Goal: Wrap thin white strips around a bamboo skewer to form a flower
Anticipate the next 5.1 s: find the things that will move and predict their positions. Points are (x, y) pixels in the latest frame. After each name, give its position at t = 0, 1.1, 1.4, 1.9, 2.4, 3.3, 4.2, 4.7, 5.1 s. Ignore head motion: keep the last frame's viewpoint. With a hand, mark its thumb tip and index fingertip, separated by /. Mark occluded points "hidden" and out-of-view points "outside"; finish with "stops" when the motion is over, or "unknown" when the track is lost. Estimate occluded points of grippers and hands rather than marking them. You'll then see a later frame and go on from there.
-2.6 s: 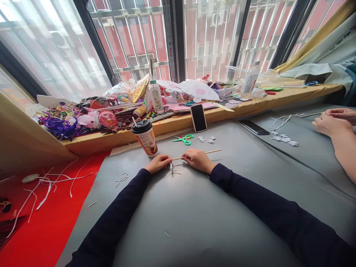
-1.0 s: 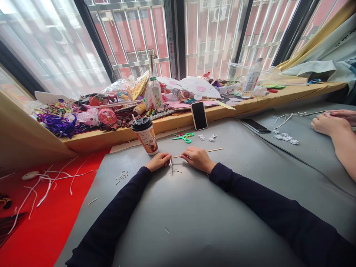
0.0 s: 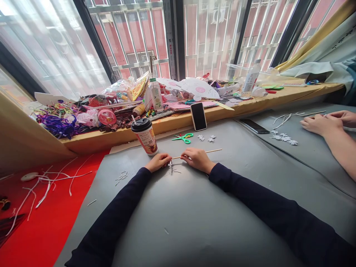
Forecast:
small white flower piece: (170, 164) (169, 165) (169, 163) (169, 162) (170, 163) (171, 163) (174, 158) (180, 157) (180, 159)
left hand: (172, 158)/(171, 163) (172, 158)/(171, 162) (171, 155)/(170, 161) (171, 155)/(171, 162) (171, 155)/(171, 162) (172, 157)/(171, 163) (173, 155)/(176, 153) (179, 154)/(183, 152) (179, 157)/(183, 151)

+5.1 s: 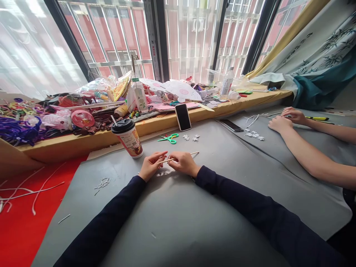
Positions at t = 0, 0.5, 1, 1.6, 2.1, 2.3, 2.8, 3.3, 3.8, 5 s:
left hand: (164, 158)/(168, 152) (165, 159)/(169, 155) (166, 158)/(168, 158) (167, 160)/(168, 159) (167, 161)/(169, 159) (167, 161)/(169, 157) (166, 161)/(170, 156) (166, 162)/(170, 159) (166, 161)/(169, 157) (165, 157)/(165, 158)

